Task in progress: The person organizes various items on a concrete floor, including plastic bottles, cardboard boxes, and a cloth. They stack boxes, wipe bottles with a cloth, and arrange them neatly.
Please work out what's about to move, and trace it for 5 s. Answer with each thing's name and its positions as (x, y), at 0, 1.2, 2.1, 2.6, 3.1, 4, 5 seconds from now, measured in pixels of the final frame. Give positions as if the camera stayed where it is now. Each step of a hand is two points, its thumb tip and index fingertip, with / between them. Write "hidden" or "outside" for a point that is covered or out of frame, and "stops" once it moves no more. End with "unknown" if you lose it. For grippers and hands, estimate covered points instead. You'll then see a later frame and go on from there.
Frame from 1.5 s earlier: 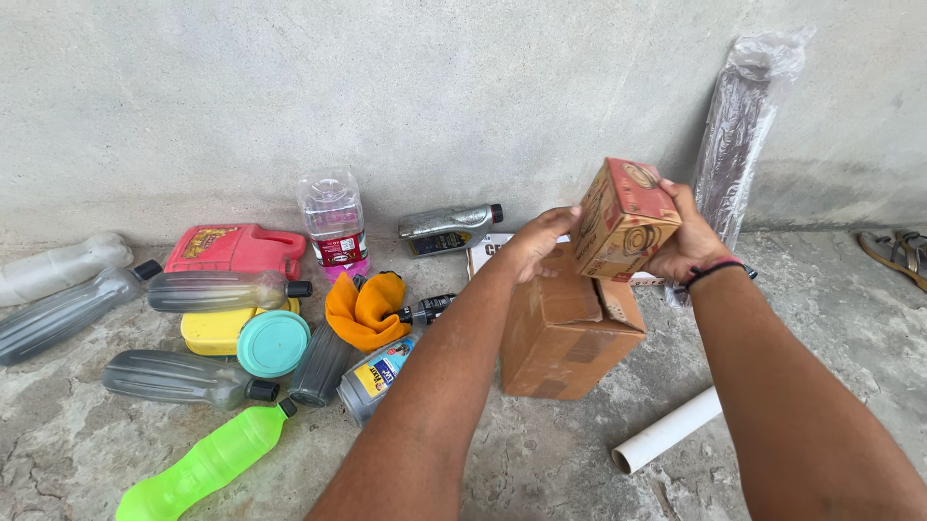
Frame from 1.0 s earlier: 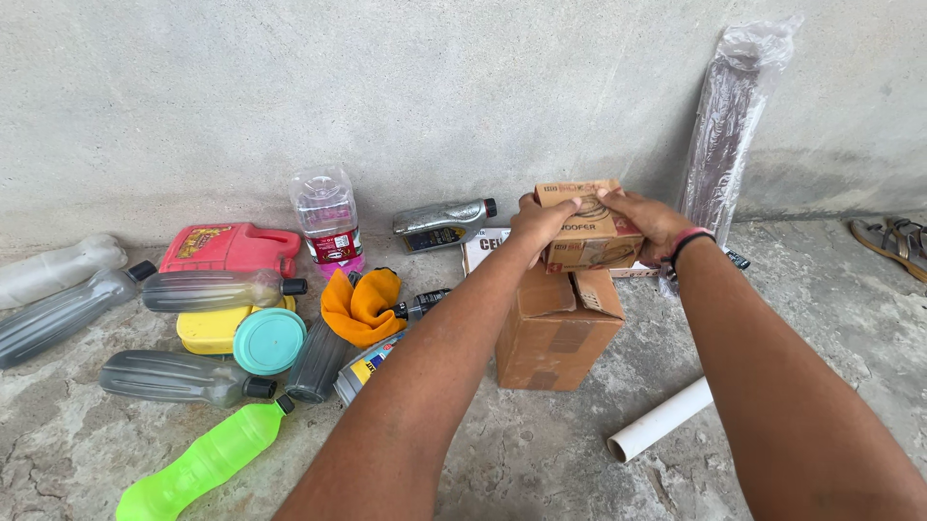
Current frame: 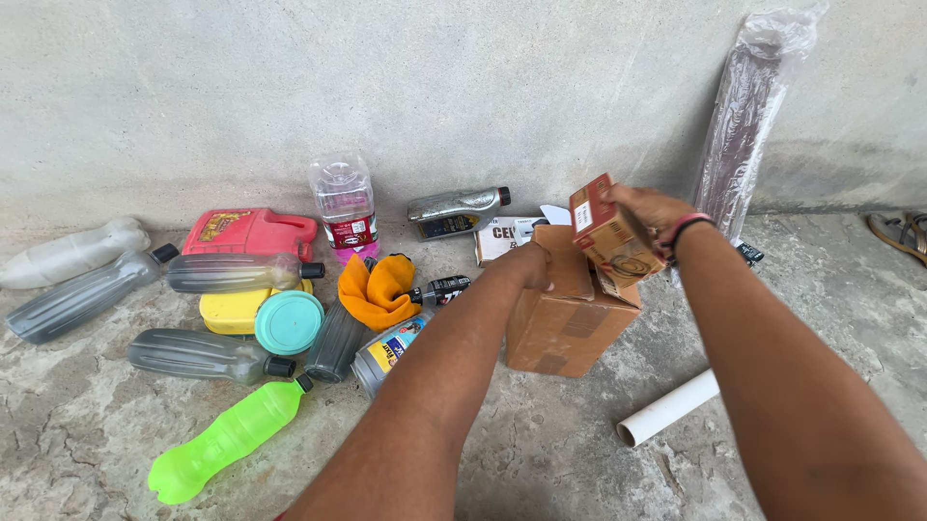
small brown and red woofer box: (614, 232) (653, 221) (611, 218) (598, 253) (590, 251) (594, 251) (612, 244)
large brown cardboard box: (569, 310) (591, 299) (590, 300) (580, 309) (613, 301) stops
left hand: (548, 291)/(550, 260) (598, 292)/(554, 243) (607, 306)/(548, 246) (567, 296)/(551, 271) (576, 212)/(564, 229) (559, 206)/(546, 223) (598, 206)/(595, 223)
right hand: (603, 201)/(610, 205) (643, 192)/(672, 179) (591, 210)/(629, 184) (574, 211)/(612, 212) (605, 232)/(613, 240) (628, 209)/(631, 242) (633, 195)/(660, 177)

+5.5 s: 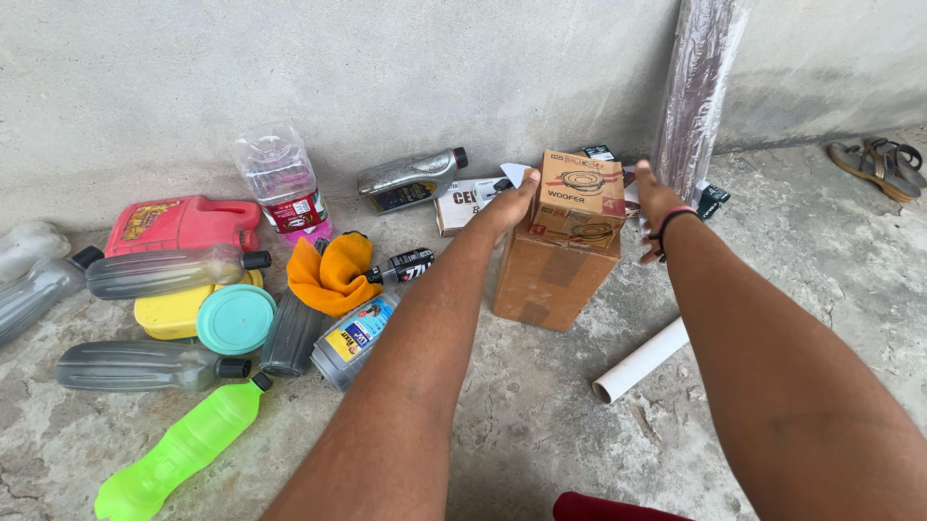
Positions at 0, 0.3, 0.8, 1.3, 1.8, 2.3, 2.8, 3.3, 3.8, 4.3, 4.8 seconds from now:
small brown and red woofer box: (578, 198) (589, 204) (640, 210) (623, 221) stops
large brown cardboard box: (553, 269) (553, 269) (601, 278) (584, 272) stops
small white product box: (495, 194) (495, 194) (495, 194) (495, 194) (495, 194) (495, 194) (495, 194) (481, 195) (451, 190) (478, 119) (620, 149)
left hand: (537, 173)/(522, 192) (556, 178)/(563, 187) (626, 205)/(591, 209) (461, 177)/(439, 177) (328, 299)/(346, 255) (407, 254)/(417, 234) (441, 243)/(430, 235) (436, 241)/(429, 230) (432, 222)/(420, 204) (472, 158)/(452, 130) (520, 177)/(512, 164)
right hand: (639, 160)/(642, 187) (620, 164)/(616, 208) (663, 189)/(670, 198) (556, 117)/(566, 95) (427, 221)/(421, 198) (453, 255)/(453, 231) (500, 222)/(507, 235) (492, 221)/(493, 233) (468, 205)/(487, 210) (488, 133)/(523, 126) (675, 143)/(670, 162)

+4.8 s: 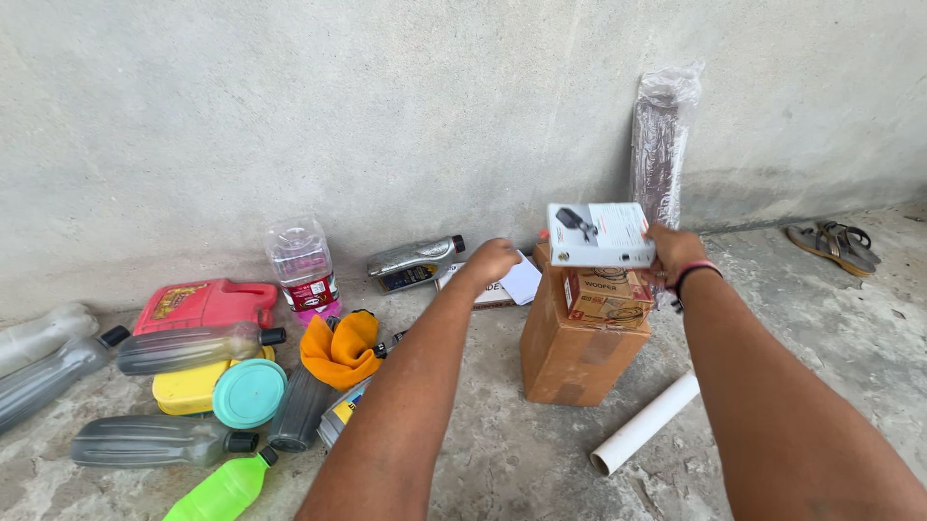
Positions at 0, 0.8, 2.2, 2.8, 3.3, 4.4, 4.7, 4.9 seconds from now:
small white product box: (600, 234) (621, 257) (613, 263) (621, 260) stops
left hand: (520, 257)/(512, 245) (575, 239)/(565, 233) (594, 254)/(591, 248) (604, 247)/(594, 246) (604, 253)/(589, 249) (498, 238)/(488, 241) (388, 245)/(381, 249) (330, 273)/(325, 273)
right hand: (647, 229)/(646, 244) (666, 267)/(693, 283) (637, 252)/(646, 250) (630, 246)/(645, 235) (629, 254)/(642, 240) (560, 202)/(556, 189) (463, 243)/(456, 229) (418, 280)/(416, 264)

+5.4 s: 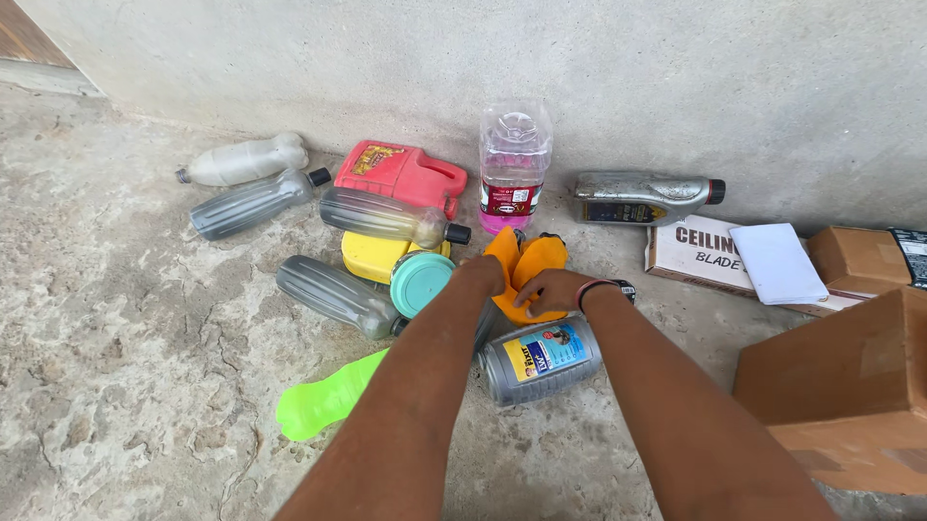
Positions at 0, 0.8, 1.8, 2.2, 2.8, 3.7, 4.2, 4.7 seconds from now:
orange cloth: (529, 275) (733, 257) (747, 313) stops
wide grey jar with blue and yellow label: (539, 359) (539, 359) (627, 331) (828, 249) outside outside outside hidden
small black Fizz bottle: (620, 291) (630, 290) (664, 303) stops
left hand: (497, 287)/(488, 271) (554, 323)/(559, 293) (648, 352)/(665, 266) (822, 311)/(886, 149) outside outside (589, 178)/(609, 147) (506, 244)/(532, 235)
right hand: (532, 320)/(516, 306) (724, 263)/(771, 246) (703, 290)/(703, 286) outside/(835, 246) outside outside outside (649, 442)/(623, 403)

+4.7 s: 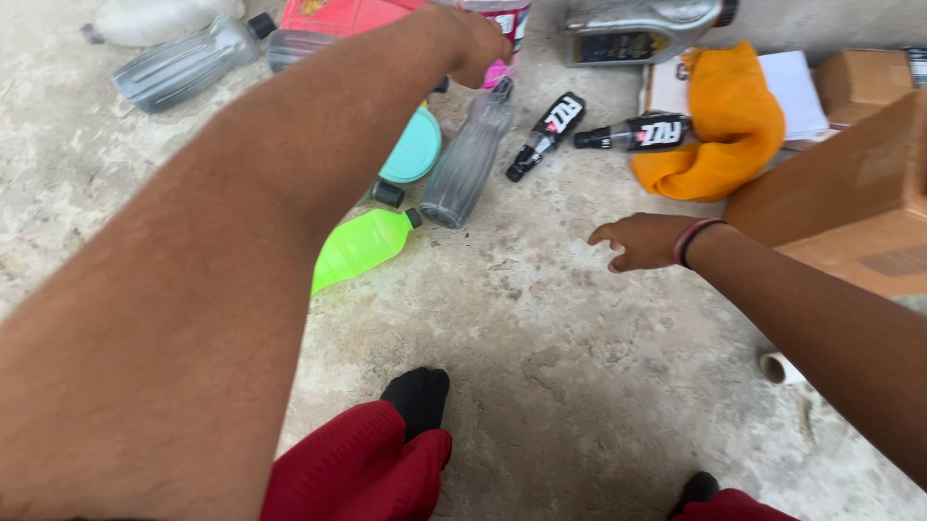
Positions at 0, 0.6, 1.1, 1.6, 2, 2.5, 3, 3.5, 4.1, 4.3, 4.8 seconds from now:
ribbed grey translucent bottle: (466, 159) (466, 159) (466, 159) (466, 159) (454, 140) (643, 95) (622, 122) (625, 110) (613, 111) (617, 112) (655, 208)
ribbed grey translucent bottle: (303, 162) (303, 162) (303, 162) (303, 162) (303, 162) (302, 162) (301, 163) (298, 146) (436, 190) (542, 140) (556, 172)
left hand: (473, 79)/(502, 69) (501, 33)/(540, 18) outside (389, 189)/(379, 139) (393, 221)/(374, 176) (386, 198)/(385, 191) (361, 229)/(369, 224) (338, 235)/(350, 225) (508, 151)/(494, 117) (540, 91)/(525, 61) (530, 112)/(523, 80)
right hand: (614, 269)/(592, 240) (568, 68)/(564, 27) (594, 64)/outside (434, 166)/(485, 130) (435, 193)/(484, 134) (636, 99)/(673, 53) (629, 95)/(659, 70) (633, 80)/(664, 54) (617, 83)/(647, 53) (613, 87)/(645, 54) (616, 78)/(644, 67)

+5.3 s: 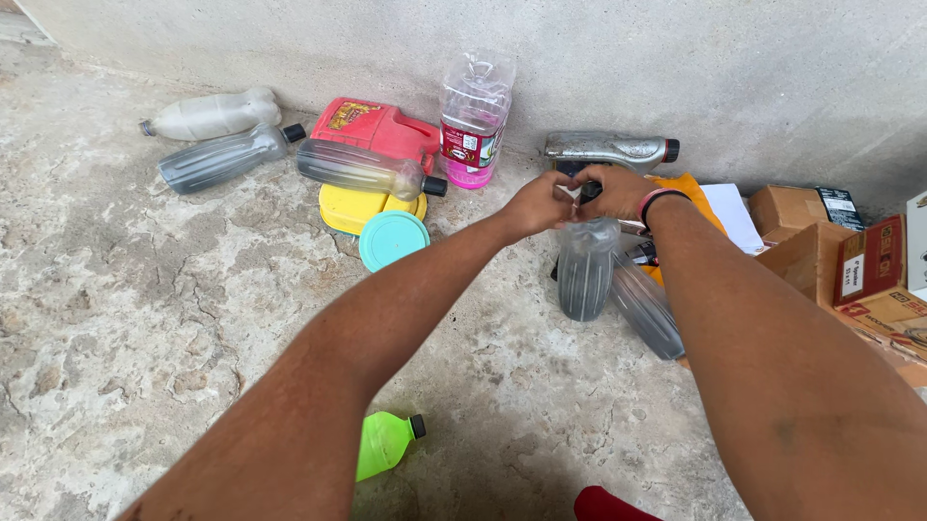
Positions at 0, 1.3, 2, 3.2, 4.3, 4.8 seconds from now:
ribbed grey translucent bottle: (645, 307) (645, 307) (645, 307) (645, 307) (649, 233) (556, 167)
ribbed grey translucent bottle: (587, 260) (593, 258) (567, 229) (551, 232) stops
neon green bottle: (381, 444) (492, 312) (510, 231) (493, 210) stops
left hand: (571, 215)/(569, 187) (507, 244)/(485, 239) (515, 176)/(517, 168) (519, 175)/(509, 157) (494, 114)/(481, 137) (622, 66)/(598, 42)
right hand: (572, 226)/(571, 188) (607, 216)/(605, 191) (609, 198)/(597, 170) (592, 244)/(600, 202) (642, 221)/(663, 178) (574, 170)/(562, 114)

